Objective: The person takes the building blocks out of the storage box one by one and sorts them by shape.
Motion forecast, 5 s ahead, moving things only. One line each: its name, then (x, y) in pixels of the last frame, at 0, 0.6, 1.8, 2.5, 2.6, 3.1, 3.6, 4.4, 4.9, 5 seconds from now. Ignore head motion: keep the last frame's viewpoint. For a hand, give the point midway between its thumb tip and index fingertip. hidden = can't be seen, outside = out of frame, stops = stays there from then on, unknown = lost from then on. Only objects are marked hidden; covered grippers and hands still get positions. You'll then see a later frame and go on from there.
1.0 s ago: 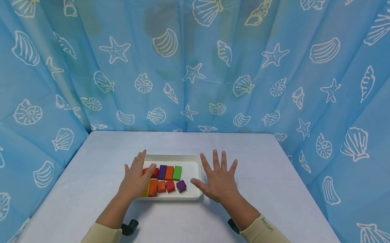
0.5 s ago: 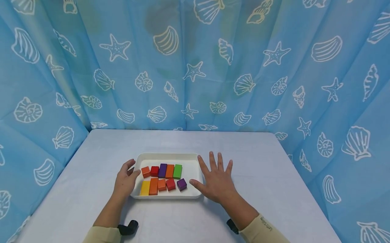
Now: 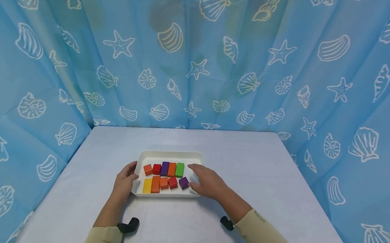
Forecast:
purple cube block: (184, 183) (183, 183) (201, 164) (210, 161) stops
right hand: (192, 173) (185, 182) (204, 164) (212, 161) (212, 161) (211, 161) (212, 160) (203, 157) (187, 161) (185, 163)

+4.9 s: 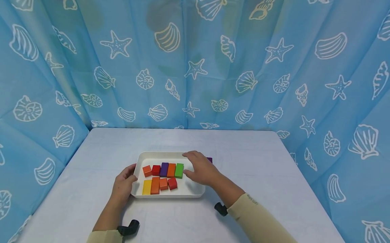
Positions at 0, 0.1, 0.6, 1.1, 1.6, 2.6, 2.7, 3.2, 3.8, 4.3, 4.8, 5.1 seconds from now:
red cube block: (172, 184) (172, 184) (172, 184) (172, 184) (174, 181) (219, 160) stops
right hand: (187, 162) (185, 164) (176, 180) (174, 184) (176, 182) (219, 160) (221, 160) (220, 161) (220, 160) (217, 159) (200, 160) (187, 166)

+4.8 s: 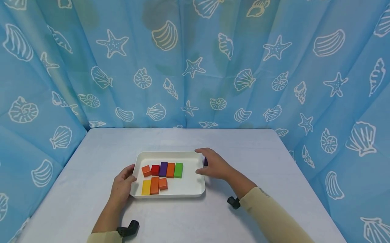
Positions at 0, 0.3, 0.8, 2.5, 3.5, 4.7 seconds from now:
orange cube block: (163, 184) (163, 184) (163, 184) (163, 184) (166, 180) (178, 170)
right hand: (199, 160) (186, 165) (170, 176) (166, 183) (170, 180) (180, 170)

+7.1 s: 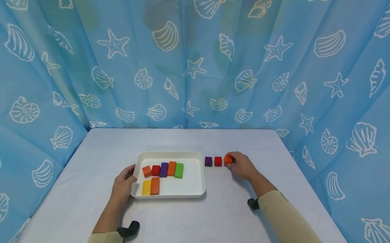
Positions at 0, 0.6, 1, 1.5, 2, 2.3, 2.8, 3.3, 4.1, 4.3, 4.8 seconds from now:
orange cube block: (147, 171) (147, 171) (147, 171) (147, 171) (147, 171) (147, 171) (147, 171) (147, 171) (146, 168) (146, 167) (167, 158)
right hand: (229, 159) (229, 161) (228, 159) (208, 166) (184, 169) (171, 168) (153, 169) (152, 171) (150, 170) (152, 168) (170, 159)

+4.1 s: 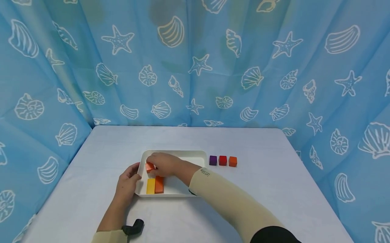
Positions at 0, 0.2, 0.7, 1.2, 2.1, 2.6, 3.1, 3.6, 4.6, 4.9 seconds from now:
orange cube block: (150, 167) (151, 165) (171, 157) (201, 152) (239, 156) (243, 160) stops
right hand: (154, 169) (156, 167) (175, 158) (203, 153) (239, 156) (244, 159) (244, 160) (244, 160) (219, 150) (206, 147)

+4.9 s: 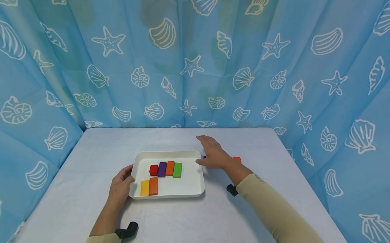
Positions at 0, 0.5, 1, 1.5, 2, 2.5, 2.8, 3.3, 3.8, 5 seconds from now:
red cube block: (154, 170) (154, 170) (154, 170) (153, 171) (159, 162) (191, 152) (210, 149) (238, 155) (247, 159) (247, 161)
right hand: (200, 147) (172, 150) (156, 166) (158, 171) (163, 162) (193, 152) (212, 151) (239, 154) (248, 158) (243, 158)

